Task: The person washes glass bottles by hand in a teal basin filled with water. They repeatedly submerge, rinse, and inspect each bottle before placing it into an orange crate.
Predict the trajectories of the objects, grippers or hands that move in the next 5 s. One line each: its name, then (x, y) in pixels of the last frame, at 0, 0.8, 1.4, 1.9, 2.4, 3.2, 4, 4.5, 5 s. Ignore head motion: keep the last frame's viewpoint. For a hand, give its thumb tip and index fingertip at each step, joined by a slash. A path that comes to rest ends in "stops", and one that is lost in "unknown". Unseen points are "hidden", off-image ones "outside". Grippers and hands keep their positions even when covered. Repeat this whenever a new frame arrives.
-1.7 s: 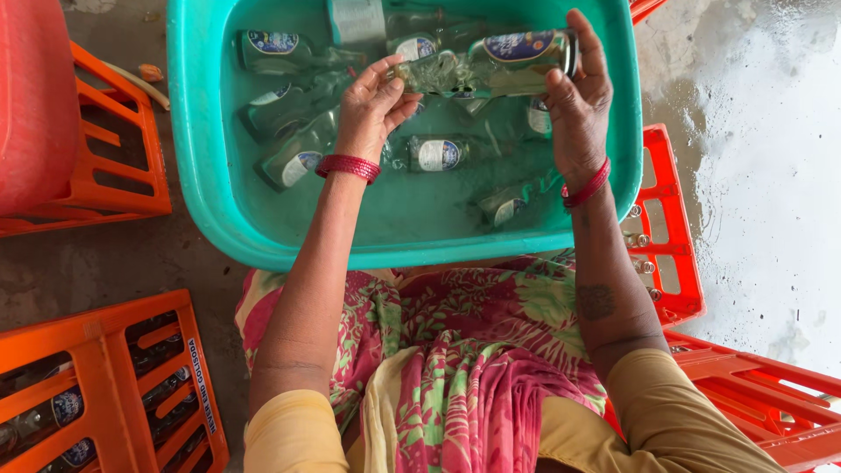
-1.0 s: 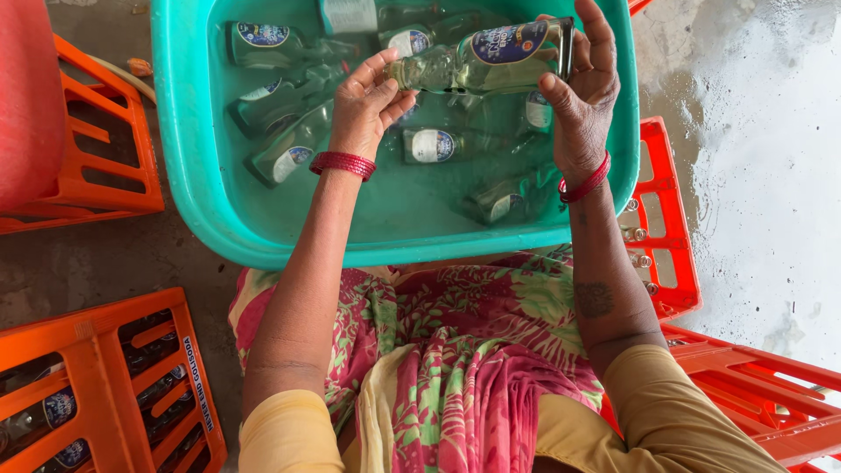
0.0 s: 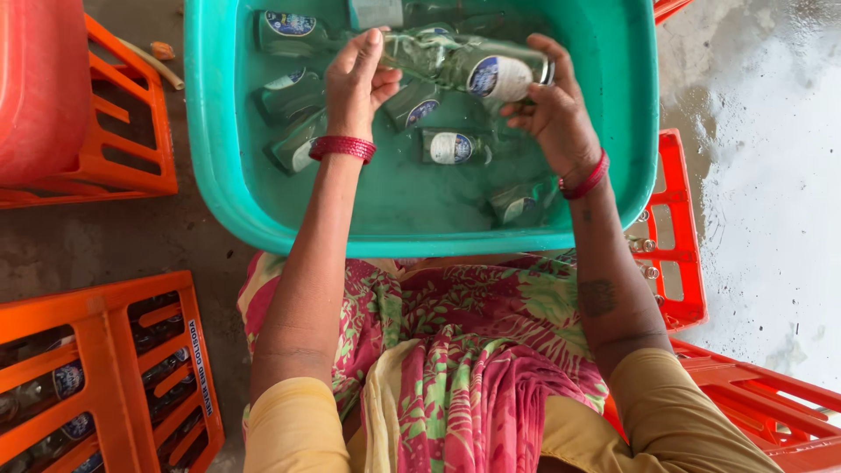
clear glass soda bottle with blue label: (465, 64) (491, 50) (470, 65) (484, 61) (491, 59) (507, 34) (486, 51) (485, 50) (503, 52)
left hand: (371, 36)/(384, 37) (394, 44)/(400, 26) (406, 46)/(405, 28) (396, 53)/(402, 38) (399, 55)/(407, 43) (415, 62)/(432, 58) (430, 56)/(425, 21) (398, 38)/(406, 35) (402, 51)/(422, 48)
right hand: (536, 90)/(535, 45) (558, 79)/(585, 12) (555, 66)/(532, 51) (562, 60)/(554, 35) (573, 57)/(563, 30) (574, 64)/(596, 6) (579, 47)/(540, 40) (568, 50)/(543, 41) (590, 45)/(580, 22)

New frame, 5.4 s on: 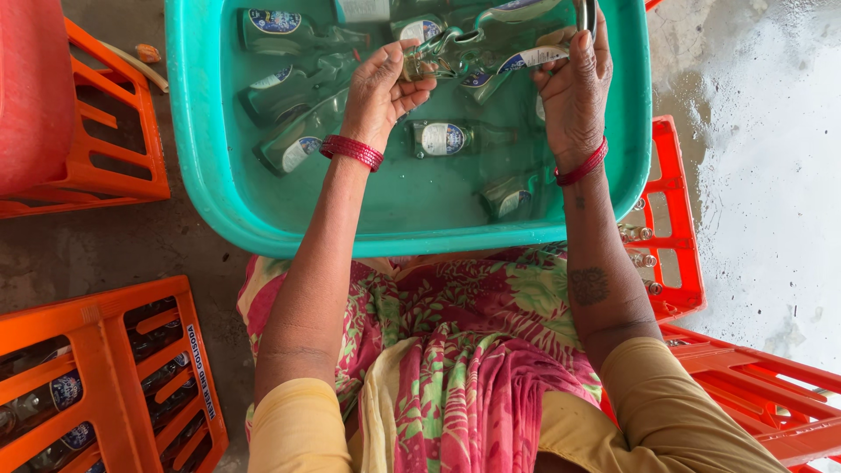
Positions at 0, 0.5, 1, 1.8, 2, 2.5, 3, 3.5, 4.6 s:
clear glass soda bottle with blue label: (499, 41) (501, 43) (476, 39) (343, 68) (332, 84) (329, 98) (329, 104) (350, 109) (403, 193)
left hand: (393, 48)/(416, 43) (399, 53)/(417, 41) (377, 43)/(385, 15) (212, 0)/outside (196, 10)/outside (207, 10)/outside (238, 23)/outside (271, 31)/(265, 56) (349, 202)/(368, 200)
right hand: (588, 40)/outside (584, 44)/outside (584, 46)/(570, 1) (428, 142)/(412, 59) (411, 156)/(382, 83) (411, 158)/(371, 105) (382, 164)/(365, 118) (393, 173)/(382, 119) (458, 206)/(440, 166)

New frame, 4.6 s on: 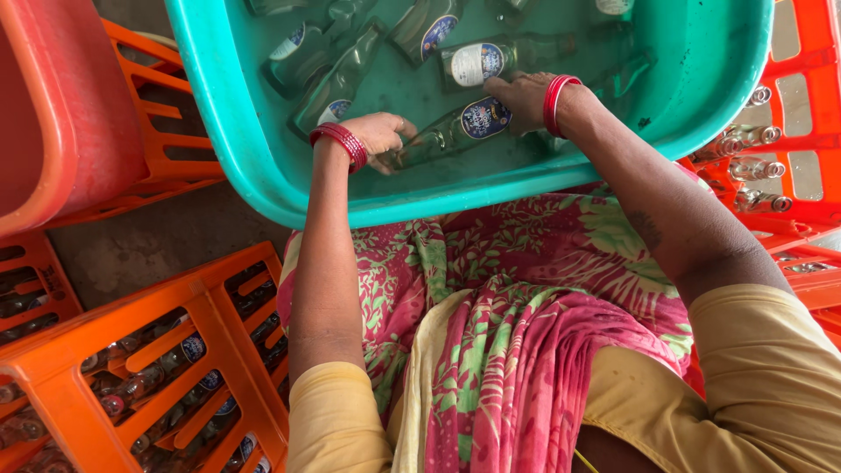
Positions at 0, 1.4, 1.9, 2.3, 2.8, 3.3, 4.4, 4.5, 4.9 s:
clear glass soda bottle with blue label: (453, 131) (451, 128) (425, 88) (387, 24) (416, 5) (400, 5) outside outside outside
left hand: (398, 151)/(419, 144) (408, 150)/(408, 135) (386, 67)/(385, 47) (320, 18)/outside outside (338, 18)/outside outside outside outside
right hand: (516, 136)/(492, 93) (511, 134)/(495, 100) (485, 123)/(470, 83) (465, 50)/(453, 5) (513, 1)/outside outside outside outside outside

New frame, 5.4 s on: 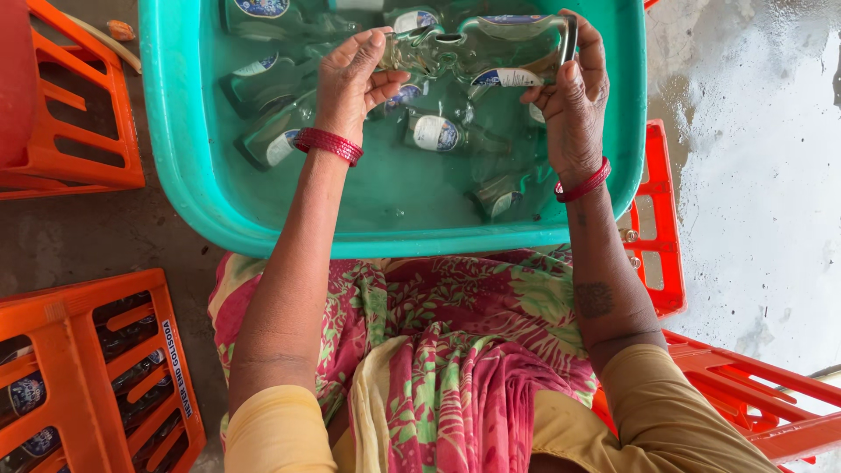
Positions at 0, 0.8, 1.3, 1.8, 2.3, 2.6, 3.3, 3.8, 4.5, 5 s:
clear glass soda bottle with blue label: (478, 51) (481, 49) (473, 53) (466, 57) (455, 64) (453, 59) (444, 65) (445, 64) (427, 84) (411, 168)
left hand: (376, 35)/(390, 32) (376, 36)/(394, 54) (369, 38)/(388, 69) (361, 41)/(384, 84) (342, 26)/(367, 83) (346, 21)/(369, 41) (334, 20)/(361, 17) (336, 17)/(355, 7) (340, 33)/(348, 50) (356, 136)/(362, 142)
right hand: (569, 70)/(566, 19) (584, 76)/(569, 26) (570, 78)/(563, 20) (549, 90)/(556, 24) (542, 94)/(562, 22) (546, 79)/(542, 29) (541, 102)/(527, 40) (544, 97)/(527, 47) (486, 134)/(475, 74) (458, 196)/(441, 154)

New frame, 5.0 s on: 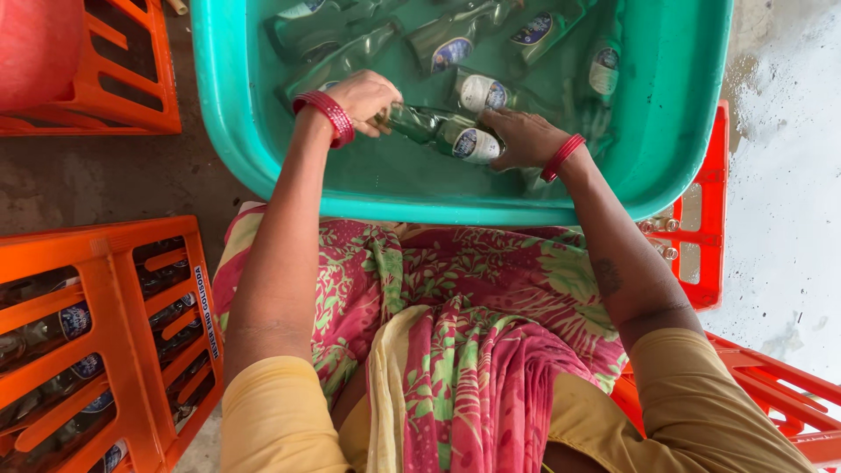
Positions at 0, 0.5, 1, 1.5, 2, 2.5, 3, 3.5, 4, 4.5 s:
clear glass soda bottle with blue label: (447, 134) (452, 137) (455, 134) (457, 134) (456, 133) (457, 133) (455, 72) (465, 10) (512, 13) (500, 19)
left hand: (394, 96)/(399, 103) (394, 101)/(408, 93) (396, 98)/(414, 82) (399, 97)/(416, 79) (400, 96)/(416, 79) (403, 107)/(414, 84) (413, 44)/(409, 13) outside outside outside
right hand: (493, 168)/(480, 122) (502, 171)/(492, 129) (507, 169)/(495, 131) (508, 171)/(497, 132) (507, 171)/(496, 131) (508, 168)/(501, 134) (498, 131)/(499, 70) (552, 37)/(531, 9) (602, 15)/(554, 16) (593, 20)/(553, 25)

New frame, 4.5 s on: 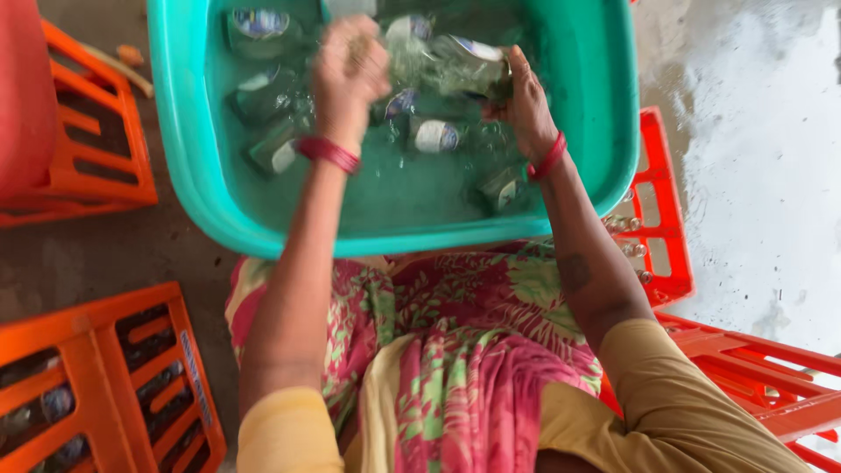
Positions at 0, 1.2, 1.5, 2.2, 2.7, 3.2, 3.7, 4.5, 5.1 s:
clear glass soda bottle with blue label: (440, 64) (447, 45) (476, 32) (507, 37) (509, 38) (497, 44) (443, 50) (470, 43) (466, 58)
left hand: (372, 39)/(363, 22) (364, 45)/(357, 14) (394, 64)/(380, 12) (415, 67)/(419, 44) (401, 59)/(426, 68) (378, 44)/(405, 75) (350, 26)/(371, 30) (371, 46)/(393, 55) (370, 51)/(393, 80)
right hand: (521, 55)/(489, 62) (529, 76)/(541, 6) (553, 67)/outside (599, 63)/(606, 6) (589, 66)/(612, 4) (569, 79)/(595, 5) (538, 59)/(531, 10) (563, 54)/outside (554, 69)/(557, 2)

